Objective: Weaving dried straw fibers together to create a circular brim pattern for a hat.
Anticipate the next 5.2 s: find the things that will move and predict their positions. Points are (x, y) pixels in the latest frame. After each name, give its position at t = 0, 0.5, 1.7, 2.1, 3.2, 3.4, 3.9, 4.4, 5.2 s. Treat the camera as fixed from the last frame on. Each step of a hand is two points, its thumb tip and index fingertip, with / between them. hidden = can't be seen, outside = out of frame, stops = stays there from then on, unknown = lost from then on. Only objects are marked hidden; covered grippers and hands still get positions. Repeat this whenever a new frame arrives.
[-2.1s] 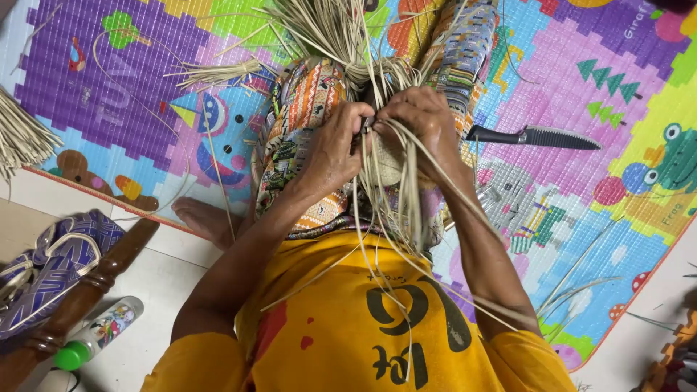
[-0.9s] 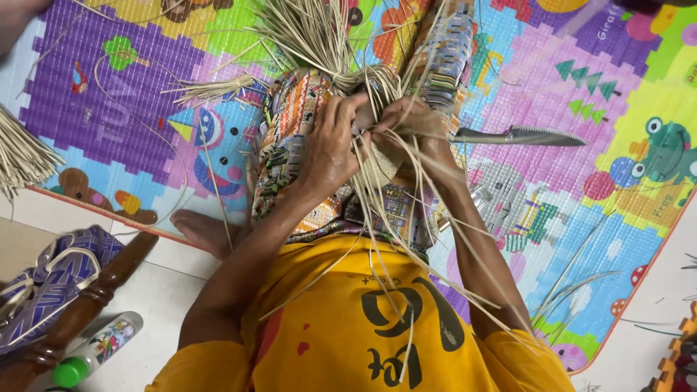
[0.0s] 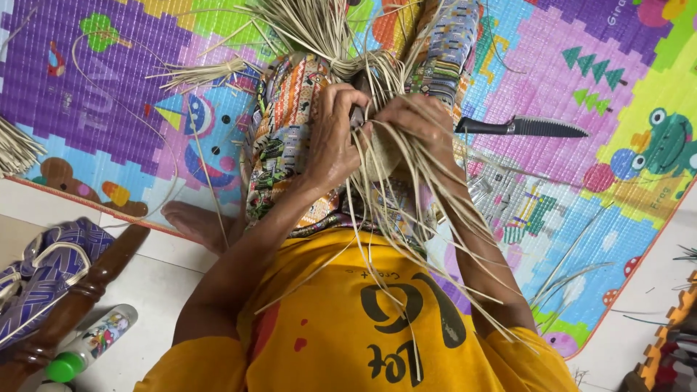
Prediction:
left hand: (361, 121)/(366, 105) (372, 123)/(368, 108) (373, 117)/(370, 117) (353, 135)/(371, 106) (382, 126)/(373, 119) (381, 124)/(372, 118) (380, 122)/(375, 99) (377, 124)/(399, 113) (361, 125)/(369, 109)
right hand: (370, 129)/(373, 122) (381, 143)/(381, 142) (387, 132)/(388, 125) (387, 110)/(387, 106) (397, 138)/(396, 133) (389, 119)/(387, 113) (403, 120)/(403, 108) (387, 127)/(399, 100) (397, 138)/(397, 133)

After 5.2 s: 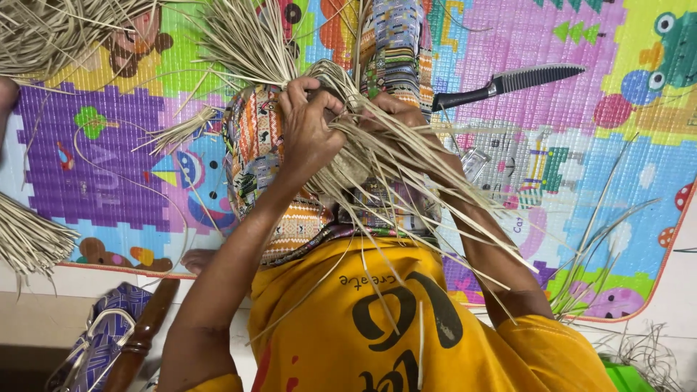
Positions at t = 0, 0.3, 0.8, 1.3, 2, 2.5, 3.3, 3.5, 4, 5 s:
left hand: (330, 134)/(333, 118) (341, 132)/(333, 118) (327, 134)/(339, 119) (346, 126)/(340, 118) (352, 122)/(338, 117) (356, 119)/(343, 113) (374, 123)/(346, 119) (372, 117)/(348, 120) (355, 112)/(346, 117) (347, 121)/(343, 111)
right hand: (365, 140)/(362, 135) (342, 108)/(346, 95) (361, 122)/(361, 109) (366, 127)/(367, 117) (363, 98)/(367, 91) (365, 122)/(364, 118) (364, 121)/(364, 110) (364, 118)/(367, 114) (366, 122)/(367, 112) (362, 130)/(364, 128)

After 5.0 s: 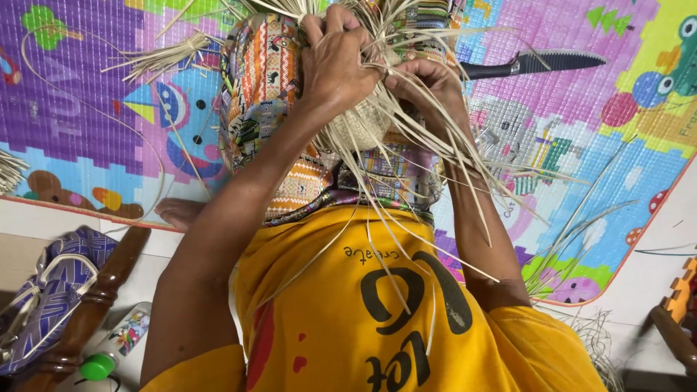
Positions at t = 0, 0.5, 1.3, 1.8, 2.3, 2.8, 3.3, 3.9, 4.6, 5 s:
partly woven straw hat with loose fibers: (367, 94) (362, 91) (363, 91) (361, 98) (359, 96) (364, 88) (361, 84) (363, 82) (360, 77) (353, 85)
left hand: (364, 70)/(361, 57) (376, 66)/(365, 49) (379, 67)/(359, 44) (376, 67)/(354, 64) (376, 62)/(352, 59) (374, 62)/(355, 58) (373, 65)/(359, 44) (376, 64)/(358, 47) (369, 70)/(350, 52) (366, 68)/(344, 65)
right hand: (390, 83)/(393, 81) (379, 63)/(377, 54) outside (387, 95)/(389, 67) (384, 92)/(381, 79) (401, 57)/(406, 51) (413, 41)/(417, 34) (415, 80)/(418, 75) outside outside

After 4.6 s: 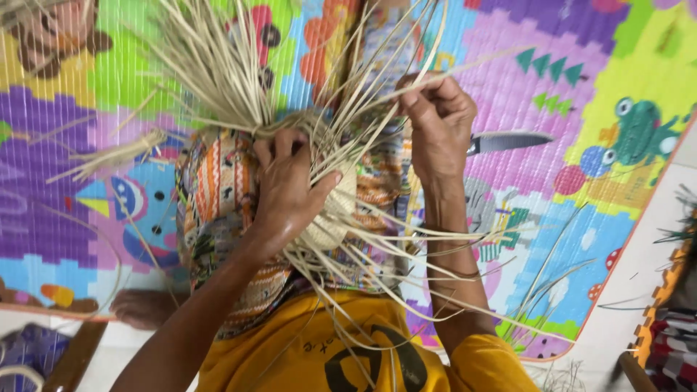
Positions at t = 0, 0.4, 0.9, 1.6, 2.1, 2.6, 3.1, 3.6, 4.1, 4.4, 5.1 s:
partly woven straw hat with loose fibers: (327, 193) (319, 207) (317, 219) (343, 237) (353, 232) (341, 223) (336, 221) (315, 177) (321, 191) (320, 200) (314, 192)
left hand: (336, 175)/(317, 156) (333, 168)/(312, 163) (328, 160)/(307, 148) (318, 174)/(279, 152) (322, 173)/(288, 160) (313, 174)/(277, 178) (309, 172)/(272, 171) (329, 160)/(307, 142) (334, 158)/(308, 159) (306, 124)/(294, 143) (372, 240)/(359, 203)
right hand: (405, 97)/(412, 87) (543, 39)/(542, 35) outside outside outside (668, 309)/(642, 327) (646, 285)/(624, 302) (421, 168)/(423, 165) (317, 276)/(325, 279) (414, 319)/(404, 329) (342, 173)/(348, 165)

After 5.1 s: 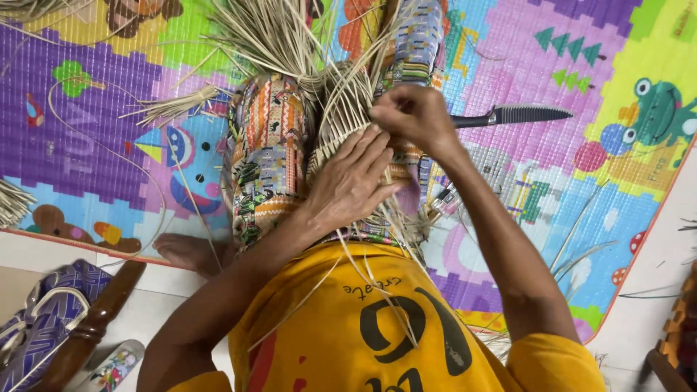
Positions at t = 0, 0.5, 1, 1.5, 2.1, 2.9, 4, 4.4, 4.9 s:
left hand: (401, 184)/(390, 149) (397, 173)/(387, 152) (383, 128)/(382, 131) (265, 180)/(283, 193) (351, 115)/(347, 119) (334, 152)/(334, 152) (340, 152)/(338, 147) (339, 149)/(339, 146) (317, 145)/(314, 144)
right hand: (377, 119)/(382, 114) (369, 118)/(377, 120) (412, 100)/(407, 99) (393, 116)/(392, 119) (385, 126)/(373, 116) (373, 129)/(366, 122) (368, 135)/(380, 129) (385, 128)/(385, 126) (369, 126)/(370, 120)

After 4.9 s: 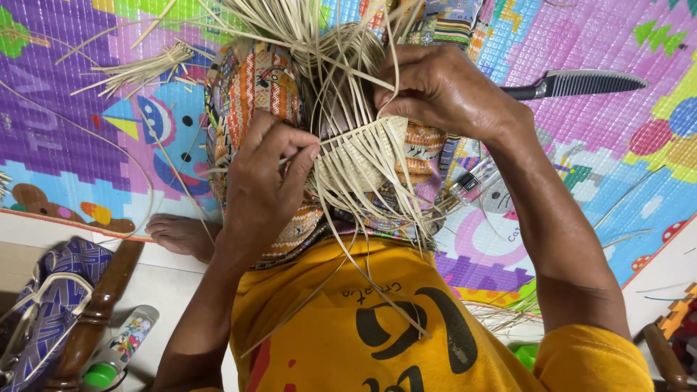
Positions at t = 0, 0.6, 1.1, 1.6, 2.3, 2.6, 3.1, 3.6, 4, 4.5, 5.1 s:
partly woven straw hat with loose fibers: (354, 134) (358, 127) (350, 133) (350, 137) (356, 138) (351, 136) (328, 154) (328, 156) (332, 159) (338, 152) (338, 125)
left hand: (314, 150)/(310, 149) (304, 156)/(300, 146) (300, 143)/(304, 139) (298, 150)/(304, 146) (302, 160)/(300, 158) (303, 164)/(304, 152) (294, 152)/(300, 141) (292, 152)/(298, 147) (293, 149)/(297, 142) (300, 150)/(302, 147) (288, 116)/(271, 129)
right hand: (380, 117)/(381, 109) (376, 84)/(381, 88) (437, 107)/(416, 126) (384, 120)/(370, 88) (387, 115)/(374, 99) (383, 108)/(388, 99) (324, 158)/(312, 139) (308, 115)/(305, 127) (303, 150)/(305, 147) (326, 218)/(323, 214) (335, 195)/(322, 174)

